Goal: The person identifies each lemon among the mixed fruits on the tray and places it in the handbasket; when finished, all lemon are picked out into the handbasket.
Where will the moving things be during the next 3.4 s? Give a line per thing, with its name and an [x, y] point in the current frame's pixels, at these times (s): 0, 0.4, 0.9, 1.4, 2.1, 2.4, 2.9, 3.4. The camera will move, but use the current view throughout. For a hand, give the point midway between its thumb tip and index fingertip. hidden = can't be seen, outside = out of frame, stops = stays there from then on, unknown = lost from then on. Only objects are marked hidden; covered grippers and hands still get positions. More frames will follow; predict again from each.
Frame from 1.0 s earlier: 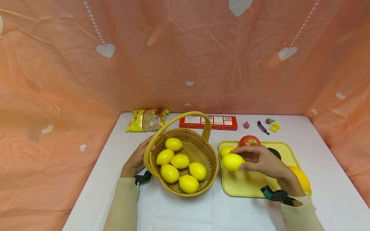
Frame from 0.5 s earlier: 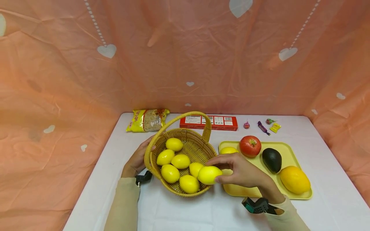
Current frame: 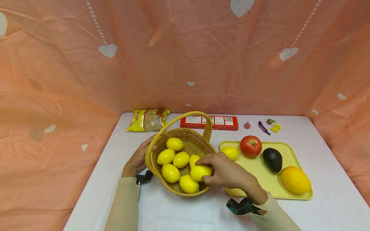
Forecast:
yellow lemon: [230, 153] [230, 153] [230, 153] [229, 155] [228, 154] [215, 162] [206, 161] [203, 160]
right hand: [197, 173] [202, 162] [227, 147] [224, 152] [224, 152] [210, 161] [198, 161] [196, 159]

